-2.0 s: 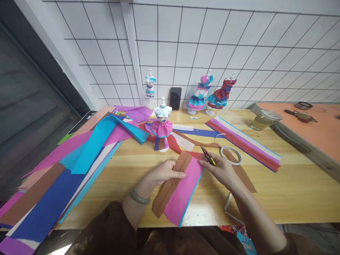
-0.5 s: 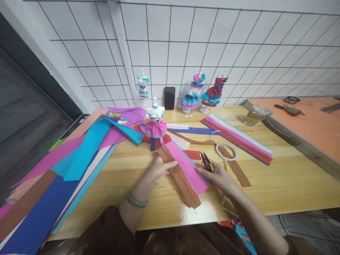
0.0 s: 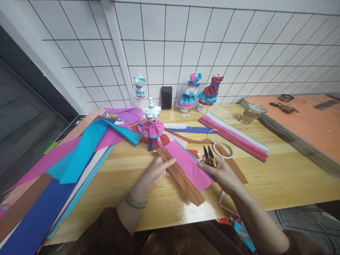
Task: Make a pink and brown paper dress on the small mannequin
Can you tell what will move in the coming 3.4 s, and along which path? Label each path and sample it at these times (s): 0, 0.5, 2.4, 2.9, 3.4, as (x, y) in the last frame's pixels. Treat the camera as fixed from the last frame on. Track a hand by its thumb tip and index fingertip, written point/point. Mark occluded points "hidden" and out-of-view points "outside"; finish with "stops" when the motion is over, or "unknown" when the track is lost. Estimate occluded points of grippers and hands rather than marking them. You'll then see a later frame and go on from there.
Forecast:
pink and brown paper panel with blue edge: (184, 171) (183, 171) (166, 158) (146, 157) (149, 153)
yellow and black thread snips: (210, 157) (209, 154) (198, 158) (183, 178) (177, 181)
left hand: (176, 159)/(178, 156) (184, 173)/(188, 175) (180, 166)/(177, 174) (168, 155)/(160, 147) (165, 154)/(161, 150)
right hand: (198, 163)/(204, 163) (197, 159)/(202, 158) (192, 158)/(195, 167) (185, 166)/(176, 174) (180, 171)/(171, 178)

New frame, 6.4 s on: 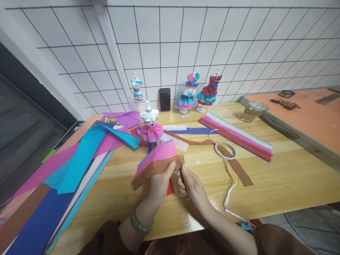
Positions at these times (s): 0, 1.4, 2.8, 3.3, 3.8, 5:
pink and brown paper panel with blue edge: (157, 160) (160, 161) (168, 170) (175, 174) (190, 175) (188, 172)
yellow and black thread snips: (183, 176) (185, 174) (208, 162) (199, 159) stops
left hand: (172, 164)/(166, 158) (175, 166)/(170, 161) (191, 185)/(185, 168) (171, 167)/(173, 164) (169, 154)/(172, 149) (166, 154)/(166, 158)
right hand: (182, 167)/(178, 176) (186, 165)/(185, 184) (207, 164)/(206, 158) (196, 166)/(192, 166) (208, 167)/(206, 169) (201, 158)/(200, 153)

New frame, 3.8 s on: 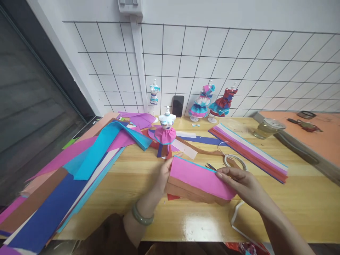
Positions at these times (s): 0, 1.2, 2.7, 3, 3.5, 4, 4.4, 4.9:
pink and brown paper panel with blue edge: (199, 182) (197, 178) (202, 175) (202, 174) (199, 164) (204, 159) (191, 151) (181, 150)
small white mannequin with pink skirt: (166, 132) (166, 132) (166, 132) (166, 132) (166, 132) (166, 132) (165, 132) (160, 136)
left hand: (180, 157)/(183, 153) (177, 158)/(175, 161) (189, 170)/(176, 150) (189, 170)/(176, 149) (188, 170)/(182, 152) (158, 133)/(152, 124) (168, 121)/(162, 109) (166, 123)/(162, 110)
right hand: (218, 176)/(215, 179) (211, 167)/(209, 162) (194, 152)/(191, 155) (194, 150)/(191, 154) (190, 144)/(187, 147) (199, 136)/(196, 140) (184, 128)/(183, 133) (178, 129)/(179, 136)

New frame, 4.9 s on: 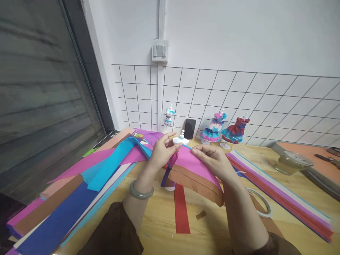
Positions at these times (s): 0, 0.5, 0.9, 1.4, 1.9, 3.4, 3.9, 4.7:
pink and brown paper panel with blue edge: (195, 174) (199, 173) (198, 173) (199, 174) (202, 163) (206, 158) (206, 159) (208, 164)
small white mannequin with pink skirt: (174, 157) (174, 169) (172, 169) (172, 169) (174, 159) (174, 154) (175, 154) (177, 147)
left hand: (182, 145)/(178, 133) (189, 150)/(189, 141) (187, 151)/(187, 142) (187, 151)/(187, 143) (181, 145)/(178, 136) (175, 140)/(173, 132) (175, 141)/(173, 129) (205, 158)/(208, 152)
right hand: (193, 152)/(193, 159) (198, 150)/(198, 154) (195, 151)/(195, 155) (195, 152)/(196, 156) (206, 143)/(204, 146) (213, 140)/(212, 136) (214, 141)/(213, 136) (221, 143)/(223, 136)

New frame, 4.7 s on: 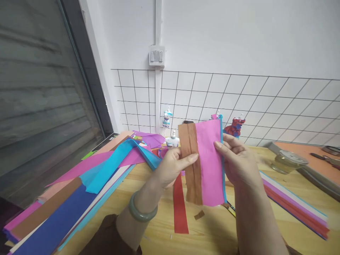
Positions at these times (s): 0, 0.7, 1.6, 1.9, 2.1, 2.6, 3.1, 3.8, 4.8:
pink and brown paper panel with blue edge: (203, 162) (188, 179) (192, 160) (179, 143) (191, 147) (205, 149) (222, 188) (212, 206) (185, 160)
left hand: (199, 156)/(203, 151) (191, 178)/(193, 178) (175, 152)/(176, 140) (167, 139)/(162, 123) (185, 150)/(177, 128) (189, 151)/(180, 130) (196, 164)/(188, 139) (185, 172)/(186, 140) (166, 148)/(167, 141)
right hand: (215, 143)/(216, 135) (207, 154)/(201, 149) (220, 140)/(216, 136) (222, 137)/(206, 135) (208, 147)/(198, 141) (219, 144)/(215, 145) (220, 150)/(221, 162) (201, 167)/(206, 181) (207, 158)/(203, 148)

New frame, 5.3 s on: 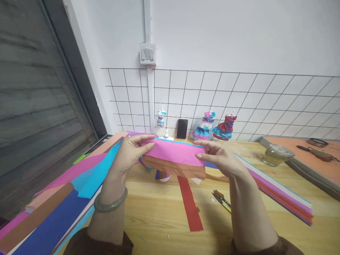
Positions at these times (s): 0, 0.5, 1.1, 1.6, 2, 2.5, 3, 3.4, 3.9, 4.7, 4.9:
pink and brown paper panel with blue edge: (174, 158) (175, 154) (173, 153) (174, 154) (172, 153) (169, 153) (166, 153) (166, 153) (164, 159) (180, 191) (189, 196)
left hand: (156, 144)/(156, 136) (158, 150)/(159, 138) (155, 152)/(156, 140) (154, 147)/(155, 143) (152, 144)/(152, 146) (150, 142)/(149, 140) (147, 139)/(146, 133) (146, 140)/(144, 138) (153, 144)/(151, 145) (188, 178)/(194, 160) (191, 187)/(204, 170)
right hand: (198, 156)/(193, 144) (197, 150)/(194, 141) (198, 149)/(196, 142) (198, 149)/(197, 147) (197, 148)/(197, 149) (198, 147)/(196, 147) (194, 148)/(192, 148) (194, 148)/(193, 150) (192, 151)/(188, 150) (183, 159)/(184, 182) (184, 159)/(184, 178)

